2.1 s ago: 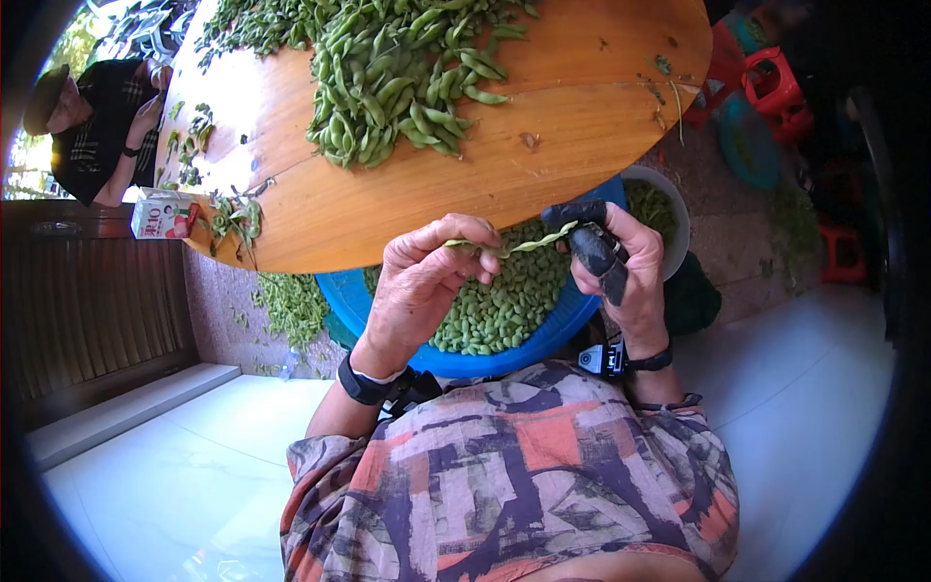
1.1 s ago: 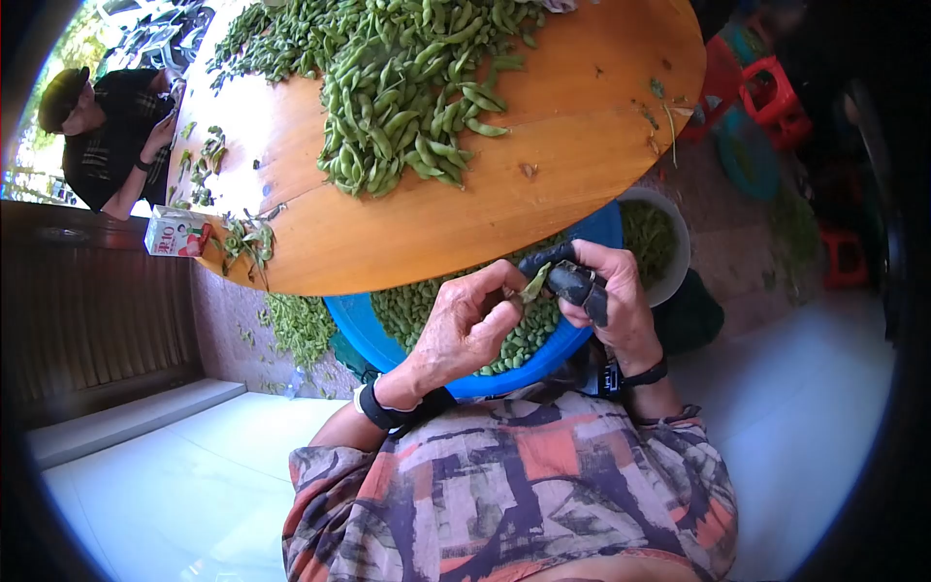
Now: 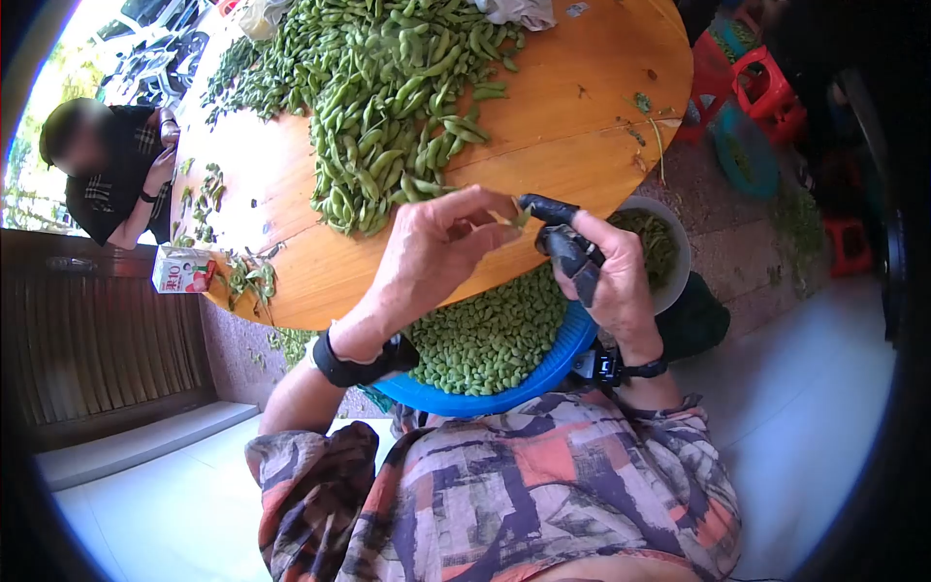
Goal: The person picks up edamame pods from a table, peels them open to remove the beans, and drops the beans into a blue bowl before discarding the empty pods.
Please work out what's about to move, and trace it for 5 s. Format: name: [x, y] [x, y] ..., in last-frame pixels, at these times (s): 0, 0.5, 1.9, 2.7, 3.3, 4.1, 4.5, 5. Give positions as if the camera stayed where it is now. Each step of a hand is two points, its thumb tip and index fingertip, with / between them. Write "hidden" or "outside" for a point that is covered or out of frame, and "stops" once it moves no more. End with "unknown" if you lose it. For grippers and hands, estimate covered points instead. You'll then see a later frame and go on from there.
green edamame pod: [519, 220] [506, 264] [523, 294] hidden hidden hidden hidden hidden
green edamame pod: hidden hidden hidden hidden [494, 252] [503, 268] [511, 280] [500, 277]
left hand: [505, 236]/[503, 224] [490, 276]/[491, 278] [495, 336]/[516, 311] [417, 219]/[421, 203] [489, 265]/[483, 258] [504, 279]/[490, 278] [506, 293]/[499, 290] [488, 276]/[491, 287]
right hand: [563, 244]/[536, 214] [535, 261]/[508, 263] [564, 285]/[532, 279] [590, 244]/[571, 212] [520, 261]/[499, 241] [538, 285]/[519, 265] [546, 268]/[514, 273] [530, 296]/[513, 267]

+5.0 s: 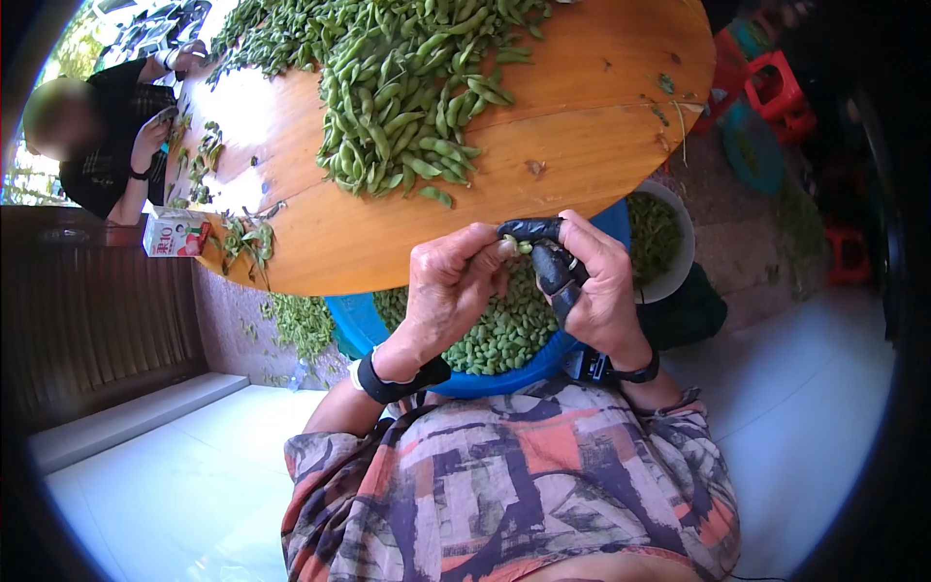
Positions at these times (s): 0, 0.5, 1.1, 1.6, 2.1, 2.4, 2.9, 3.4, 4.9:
green edamame pod: [521, 246] [495, 265] [512, 265] [557, 259] hidden hidden hidden hidden hidden
green edamame pod: [436, 195] [436, 195] [436, 195] [436, 195] [463, 208] [479, 216] [527, 236] [542, 261] hidden
left hand: [508, 244]/[509, 256] [497, 269]/[512, 247] [502, 282]/[514, 256] [510, 316]/[530, 301] [420, 195]/[436, 180] [473, 225]/[476, 218] [510, 252]/[506, 239] [524, 268]/[515, 236] [403, 172]/[421, 152]
right hand: [552, 268]/[537, 235] [529, 293]/[521, 262] [542, 284]/[532, 256] [592, 266]/[571, 254] [654, 239]/[643, 208] [550, 237]/[533, 207] [558, 255]/[532, 252] [576, 246]/[537, 260] [699, 249]/[692, 219]

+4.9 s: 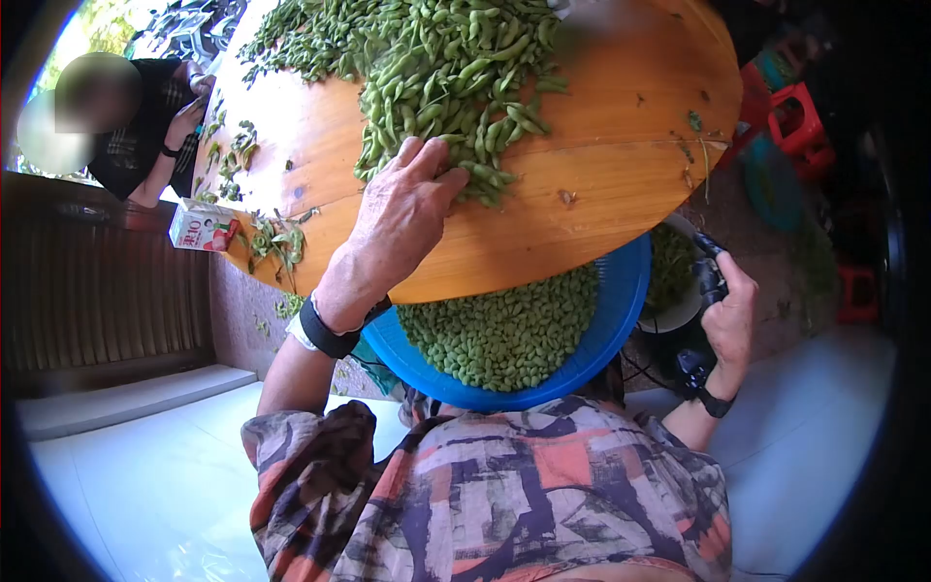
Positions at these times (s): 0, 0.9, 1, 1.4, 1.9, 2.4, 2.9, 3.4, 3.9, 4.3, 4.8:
green edamame pod: hidden [572, 271] [574, 282] [564, 281] [550, 273] [542, 279] [547, 292] [552, 299] hidden hidden hidden
green edamame pod: hidden hidden hidden hidden hidden hidden hidden hidden hidden [546, 224] [555, 259]
left hand: [442, 191]/[461, 174] [557, 282]/[549, 279] [554, 282]/[551, 286] [563, 294]/[546, 297] [553, 282]/[557, 291] [523, 284]/[550, 269] [540, 293]/[569, 281] [552, 318]/[572, 317] [457, 174]/[476, 157] [529, 238]/[536, 224] [540, 273]/[538, 268]
right hand: [713, 282]/[709, 254] [599, 278]/[577, 280] [608, 277]/[581, 283] [587, 301]/[586, 281] [580, 302]/[575, 275] [576, 301]/[566, 265] [579, 323]/[575, 278] [582, 326]/[580, 289] [736, 281]/[733, 247] [605, 258]/[584, 230] [585, 276]/[566, 275]

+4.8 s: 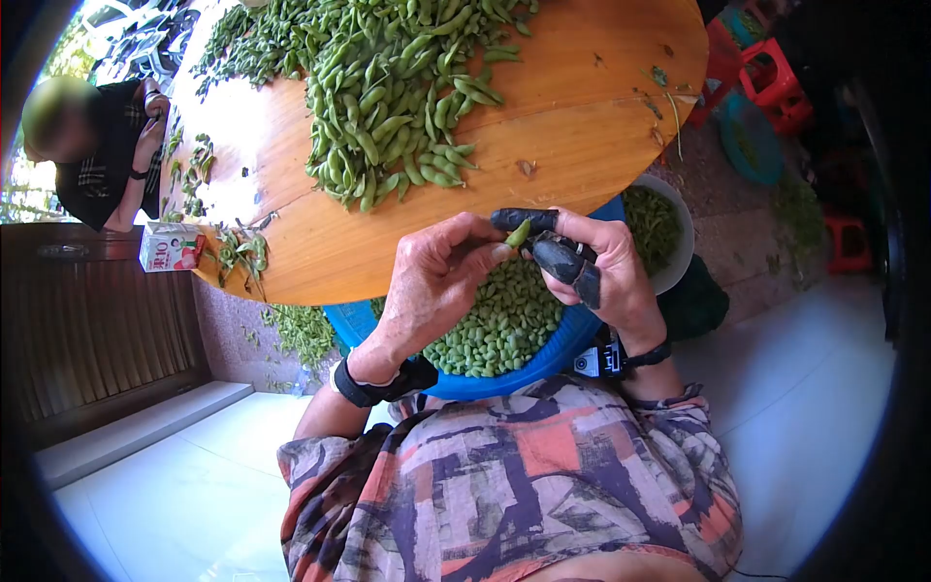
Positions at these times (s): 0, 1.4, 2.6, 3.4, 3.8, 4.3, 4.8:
green edamame pod: hidden hidden hidden hidden hidden [514, 234] [530, 258]
left hand: [502, 252]/[500, 247] [492, 243]/[515, 228] [495, 250]/[526, 233] [405, 195]/[425, 171] [447, 204]/[444, 184] [498, 256]/[496, 241] [520, 273]/[496, 256]
right hand: [550, 251]/[528, 252] [534, 273]/[533, 247] [543, 263]/[523, 230] [717, 232]/[711, 209] [590, 242]/[564, 204] [546, 248]/[525, 244] [563, 245]/[530, 256]

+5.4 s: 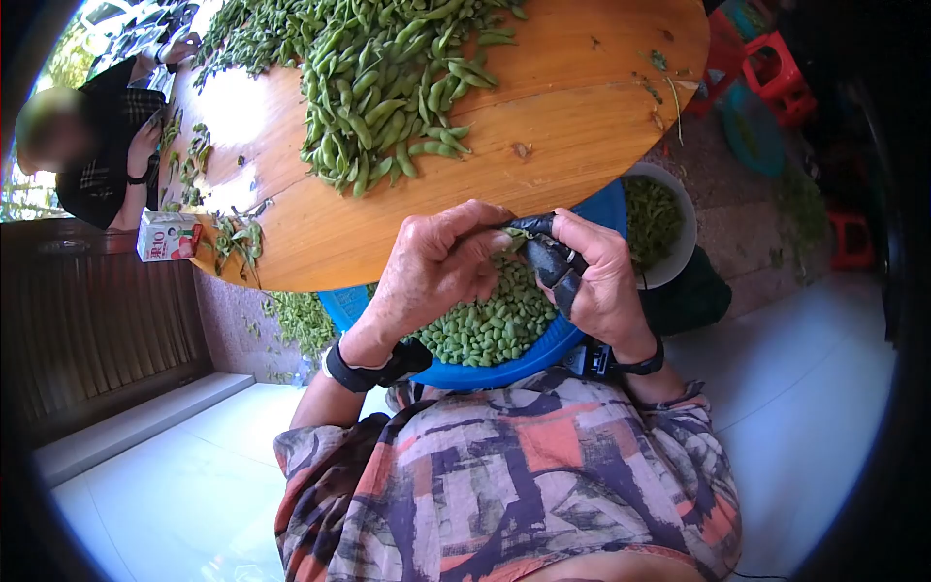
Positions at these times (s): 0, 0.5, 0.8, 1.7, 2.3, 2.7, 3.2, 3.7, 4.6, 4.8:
green edamame pod: hidden hidden hidden hidden [521, 191] [523, 217] [533, 235] [536, 239] [509, 217] [515, 233]
left hand: [503, 239]/[509, 232] [497, 245]/[514, 210] [493, 245]/[520, 208] [461, 273]/[488, 265] [507, 213]/[505, 208] [514, 235]/[501, 239] [518, 248]/[510, 250] [545, 249]/[519, 232] [508, 227]/[528, 191] [515, 237]/[523, 226]
right hand: [546, 263]/[543, 247] [533, 261]/[525, 233] [536, 254]/[530, 233] [727, 227]/[727, 196] [582, 220]/[546, 190] [548, 235]/[534, 237] [563, 243]/[536, 236] [553, 257]/[546, 243] [540, 266]/[541, 223] [564, 267]/[548, 228]

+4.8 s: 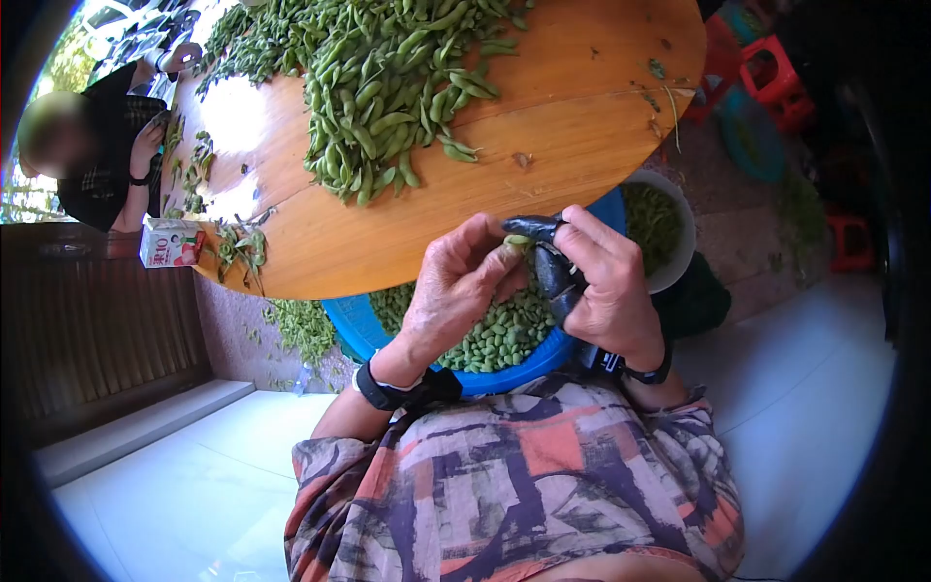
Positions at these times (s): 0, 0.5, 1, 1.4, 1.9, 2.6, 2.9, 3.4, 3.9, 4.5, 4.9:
green edamame pod: [516, 242] [507, 233] [499, 251] [492, 252] [496, 249] [675, 196] hidden hidden hidden hidden hidden
green edamame pod: hidden hidden hidden hidden hidden hidden hidden [501, 186] [512, 213] [533, 239] [527, 227]
left hand: [516, 245]/[524, 234] [501, 235]/[509, 239] [488, 241]/[500, 237] [496, 233]/[496, 249] [493, 235]/[503, 242] [491, 286]/[504, 277] [440, 148]/[458, 135] [485, 183]/[486, 184] [490, 217]/[482, 213] [505, 233]/[510, 242] [534, 248]/[530, 250]
right hand: [564, 274]/[549, 236] [543, 255]/[528, 203] [533, 272]/[515, 239] [528, 272]/[512, 239] [538, 264]/[516, 234] [707, 218]/[704, 192] [712, 227]/[708, 191] [543, 206]/[515, 174] [548, 235]/[513, 215] [570, 230]/[534, 230] [548, 241]/[536, 223]

